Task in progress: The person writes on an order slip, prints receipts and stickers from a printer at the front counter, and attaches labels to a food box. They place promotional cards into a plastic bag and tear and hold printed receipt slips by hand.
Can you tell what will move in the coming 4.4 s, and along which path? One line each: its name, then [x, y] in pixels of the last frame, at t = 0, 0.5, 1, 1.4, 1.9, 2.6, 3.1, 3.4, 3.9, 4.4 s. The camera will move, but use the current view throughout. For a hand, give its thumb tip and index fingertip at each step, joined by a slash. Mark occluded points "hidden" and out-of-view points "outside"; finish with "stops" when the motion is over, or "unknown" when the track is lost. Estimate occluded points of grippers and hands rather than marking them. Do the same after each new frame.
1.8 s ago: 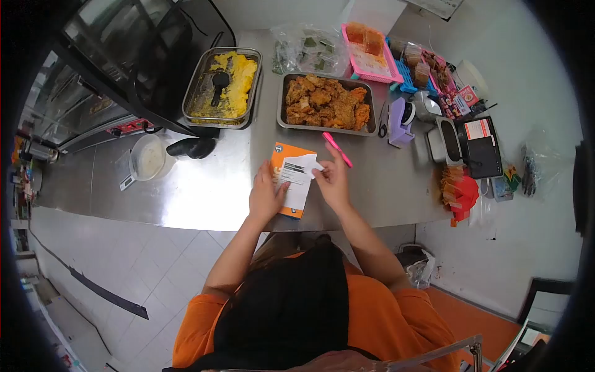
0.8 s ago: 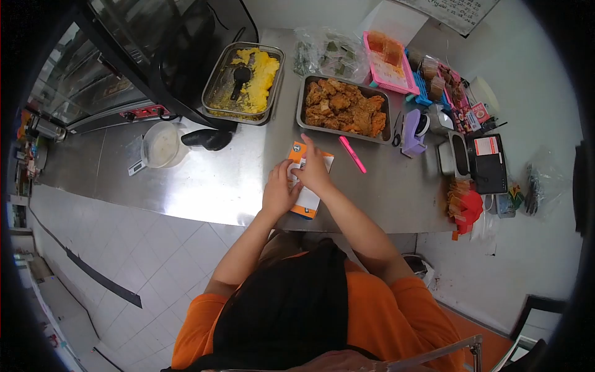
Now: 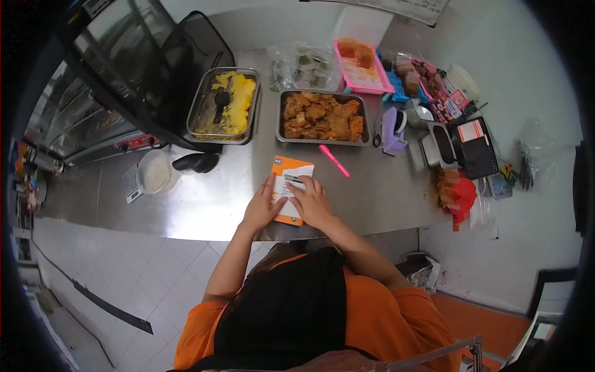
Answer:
orange and white food box: [291, 191] [362, 201] [408, 179] stops
white printed order label: [294, 190] [365, 204] [412, 180] stops
clear plastic carrier bag: hidden hidden [488, 210] [485, 210] [490, 210] [438, 179] [433, 173] [443, 204] [406, 206] [394, 197]
left hand: [285, 201]/[271, 175] [370, 232]/[366, 193] [458, 216]/[465, 200] [475, 229]/[485, 217] [489, 226]/[492, 218] [447, 179]/[440, 174] [437, 194]/[441, 184] [444, 213]/[454, 206] [384, 198]/[389, 199] [376, 199]/[376, 187]
right hand: [293, 201]/[289, 186] [404, 222]/[407, 216] [493, 211]/[493, 210] [490, 208]/[492, 208] [503, 208]/[504, 209] [476, 149]/[474, 145] [479, 140]/[479, 133] [459, 217]/[453, 203] [434, 220]/[426, 213] [410, 219]/[408, 220]

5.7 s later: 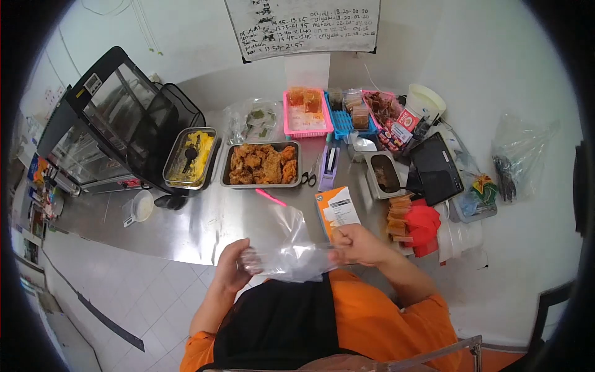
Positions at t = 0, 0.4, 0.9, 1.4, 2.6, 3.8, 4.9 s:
orange and white food box: [338, 213] [338, 213] [338, 213] [338, 213] [300, 240] [298, 230] [298, 230]
white printed order label: [343, 213] [343, 213] [343, 213] [343, 213] [302, 234] [304, 218] [304, 218]
clear plastic carrier bag: [286, 253] [296, 250] [273, 215] [276, 261] [301, 240] [303, 226] [301, 228]
small translucent white packet: hidden hidden hidden hidden hidden [359, 141] [338, 141]
left hand: [246, 240]/[242, 252] [201, 259]/[187, 263] [196, 220]/[195, 221] [210, 253]/[210, 245] [267, 233]/[264, 236] [284, 247]/[270, 241] [279, 259]/[275, 261]
right hand: [332, 245]/[348, 244] [389, 233]/[402, 220] [346, 213]/[345, 205] [349, 252]/[340, 250] [313, 238]/[311, 218] [367, 143]/[368, 139] [344, 154]/[341, 153]

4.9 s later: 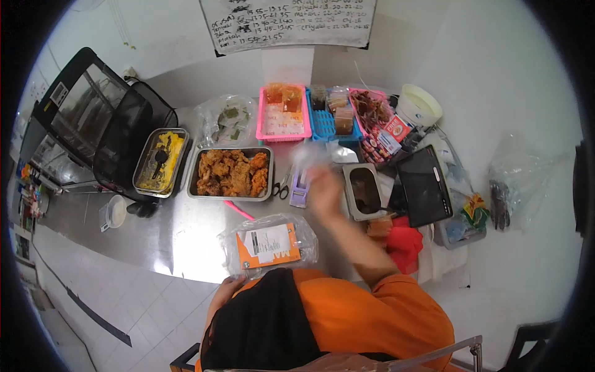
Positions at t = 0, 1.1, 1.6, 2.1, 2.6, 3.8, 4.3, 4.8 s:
clear plastic carrier bag: [270, 246] [267, 246] [267, 245] [268, 245] [266, 246] hidden [270, 265] [219, 244]
colourful promotional card: [381, 147] [381, 147] [380, 145] [356, 140] [268, 242] hidden [284, 232] [284, 232]
left hand: [245, 279]/[242, 279] [242, 277]/[243, 272] [243, 276]/[243, 271] [237, 274]/[240, 283] [220, 256]/[218, 252] [311, 313]/[321, 309] [237, 253]/[244, 247] [155, 258]/[181, 225]
right hand: [314, 176]/[312, 175] [387, 144]/[389, 134] [387, 140]/[389, 137] [368, 146]/[372, 130] [282, 235]/[280, 221] [283, 245]/[294, 244] [305, 247]/[307, 244] [309, 222]/[312, 218]

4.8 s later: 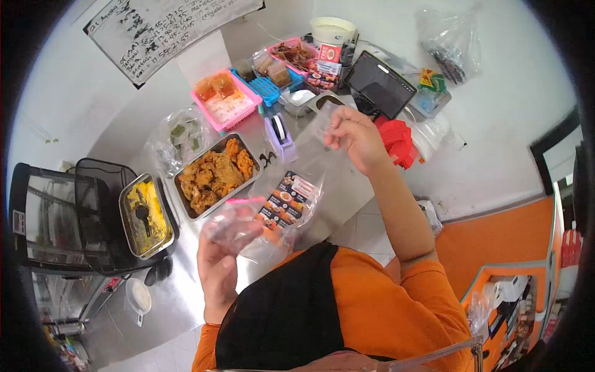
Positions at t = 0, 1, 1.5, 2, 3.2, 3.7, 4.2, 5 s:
orange and white food box: [284, 207] [284, 207] [311, 199] [316, 182] [300, 219] stops
clear plastic carrier bag: [279, 197] [282, 192] [297, 192] [319, 180] [303, 180] [314, 196] [303, 193] [304, 197]
colourful promotional card: [287, 200] [287, 200] [292, 200] [300, 188] [301, 199] stops
left hand: [229, 261]/[229, 210] [298, 227]/[291, 201] [284, 180]/[294, 181] [298, 168]/[305, 164] [310, 181]/[309, 174] [310, 194]/[311, 191] [307, 200]/[304, 192] [304, 204]/[305, 202]
right hand: [335, 130]/[335, 125] [252, 210]/[257, 175] [344, 173]/[335, 165] [356, 169]/[350, 195] [320, 83]/[320, 84] [315, 189]/[310, 187] [320, 199]/[320, 193] [321, 197]/[316, 192]

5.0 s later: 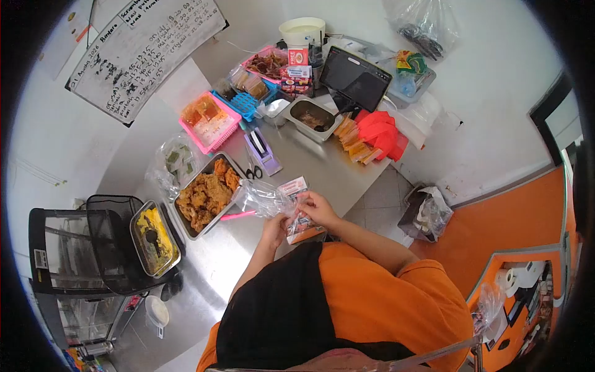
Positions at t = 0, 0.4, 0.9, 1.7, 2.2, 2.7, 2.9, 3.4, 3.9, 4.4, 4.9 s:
clear plastic carrier bag: [284, 207] [284, 207] [283, 208] [247, 239] [244, 246] [283, 214] [302, 222] hidden hidden hidden hidden
left hand: [285, 214]/[287, 211] [286, 215]/[286, 212] [288, 216]/[288, 212] [239, 253]/[234, 244] [238, 258]/[237, 251] [274, 217]/[276, 213] [290, 195]/[261, 188] [453, 246]/[457, 235] [503, 297]/[507, 297] [516, 282]/[514, 279] [518, 279]/[516, 277]
right hand: [299, 205]/[295, 200] [301, 207]/[295, 201] [300, 204]/[300, 202] [264, 157]/[265, 156] [272, 162]/[274, 162] [389, 238]/[389, 235] [445, 275]/[447, 273] [513, 302]/[513, 304] [518, 288]/[515, 287] stops

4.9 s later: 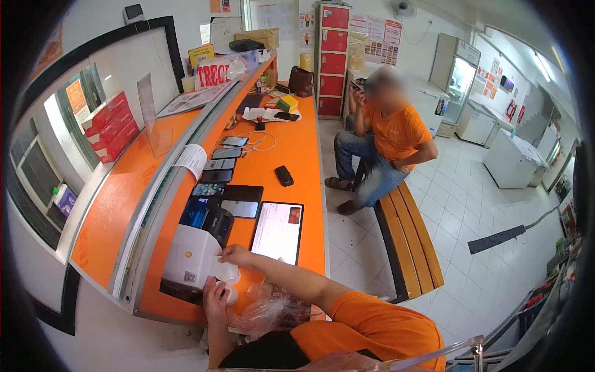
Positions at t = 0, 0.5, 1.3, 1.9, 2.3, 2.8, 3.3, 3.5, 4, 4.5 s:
left hand: [210, 285]/[209, 277] [211, 289]/[208, 281] [194, 290]/[196, 285] [192, 289]/[194, 282] [191, 285]/[192, 276] stops
right hand: [219, 261]/[222, 261] [218, 259]/[222, 262] [208, 231]/[210, 235] [208, 238]/[204, 235] [207, 237]/[205, 235] [219, 261]/[225, 260] [219, 260]/[223, 260] [222, 259]/[219, 257] [235, 261]/[238, 260] [236, 261]/[238, 261]

